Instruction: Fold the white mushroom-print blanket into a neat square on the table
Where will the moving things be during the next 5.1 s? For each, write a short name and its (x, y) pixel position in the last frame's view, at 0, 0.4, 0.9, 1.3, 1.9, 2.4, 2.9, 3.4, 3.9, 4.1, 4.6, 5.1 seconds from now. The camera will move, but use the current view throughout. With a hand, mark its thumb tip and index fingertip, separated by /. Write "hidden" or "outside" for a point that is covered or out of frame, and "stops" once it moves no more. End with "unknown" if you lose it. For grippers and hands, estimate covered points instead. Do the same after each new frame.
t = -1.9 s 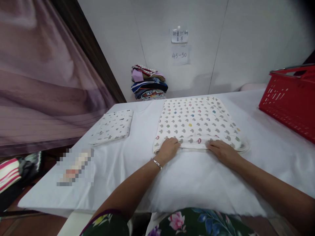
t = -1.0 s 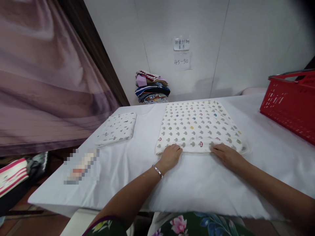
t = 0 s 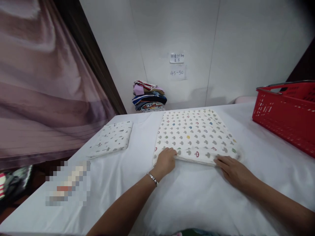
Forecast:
white mushroom-print blanket: (193, 134) (193, 134) (198, 110) (192, 123) (194, 135) (196, 140) (194, 144) (194, 143) (193, 142) (194, 142) (192, 140) (187, 140)
left hand: (170, 159)/(176, 157) (171, 164)/(175, 164) (166, 109)/(169, 110) (167, 142)/(170, 144) (166, 164)/(170, 164) (163, 174)/(170, 169) (150, 178)/(152, 169) (151, 177)/(153, 175) (148, 180)/(152, 174) (148, 180)/(153, 177) (158, 167)/(155, 174) (233, 167)/(230, 168)
right hand: (224, 169)/(214, 162) (232, 166)/(220, 157) (229, 107)/(224, 106) unknown

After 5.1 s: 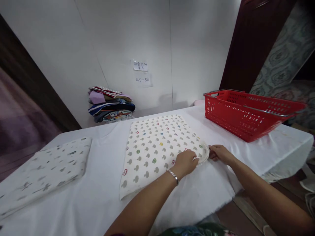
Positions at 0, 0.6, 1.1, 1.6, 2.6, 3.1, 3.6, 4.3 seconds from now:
left hand: (198, 159)/(197, 160) (205, 151)/(203, 153) (205, 150)/(205, 152) (210, 152)/(206, 151) (207, 150)/(207, 149) (206, 150)/(207, 149) (206, 149)/(206, 152) (203, 141)/(203, 143)
right hand: (208, 145)/(208, 151) (206, 145)/(208, 149) (206, 146)/(209, 150) (207, 145)/(210, 151) (210, 144)/(209, 141) (210, 145)/(208, 142) (207, 145)/(207, 142) (210, 145)/(209, 141)

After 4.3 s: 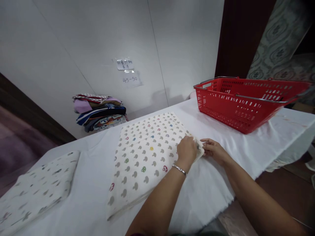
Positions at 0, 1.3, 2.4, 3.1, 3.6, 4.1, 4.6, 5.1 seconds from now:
left hand: (194, 142)/(194, 144) (203, 157)/(201, 148) (171, 182)/(180, 178) (195, 163)/(197, 155) (195, 162)/(197, 153) (194, 160)/(196, 153) (195, 161)/(196, 154) (194, 161)/(196, 156)
right hand: (202, 147)/(201, 141) (200, 147)/(200, 142) (206, 152)/(201, 144) (204, 153)/(199, 152) (182, 131)/(181, 131) (175, 127)/(179, 129) (175, 127)/(178, 128) (180, 126)/(183, 127)

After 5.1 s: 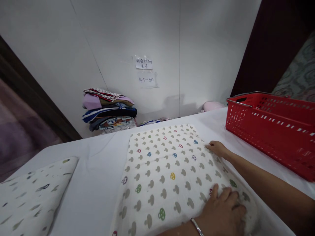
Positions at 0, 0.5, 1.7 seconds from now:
right hand: (205, 147)/(210, 149) (215, 155)/(220, 160) (197, 136)/(199, 138)

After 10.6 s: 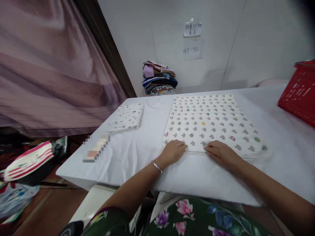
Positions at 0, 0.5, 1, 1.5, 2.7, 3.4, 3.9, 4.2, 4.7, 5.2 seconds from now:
white mushroom-print blanket: (208, 123) (208, 123) (208, 123) (208, 123) (208, 124) (207, 123) (207, 123) (207, 123) (200, 122) (200, 121)
left hand: (184, 151)/(187, 148) (181, 148)/(186, 146) (188, 151)/(188, 151) (187, 149)/(187, 150) (182, 153)/(182, 155) (178, 154)/(184, 153) (173, 150)/(181, 150) (185, 153)/(191, 149) (265, 156)/(261, 152) (260, 149)/(259, 152)
right hand: (208, 152)/(204, 152) (206, 151)/(201, 150) (210, 151)/(203, 150) (208, 151)/(203, 152) (207, 154)/(203, 156) (207, 155)/(205, 159) (213, 156)/(208, 157) (268, 153)/(259, 147) (265, 151)/(265, 156) (265, 151)/(266, 157)

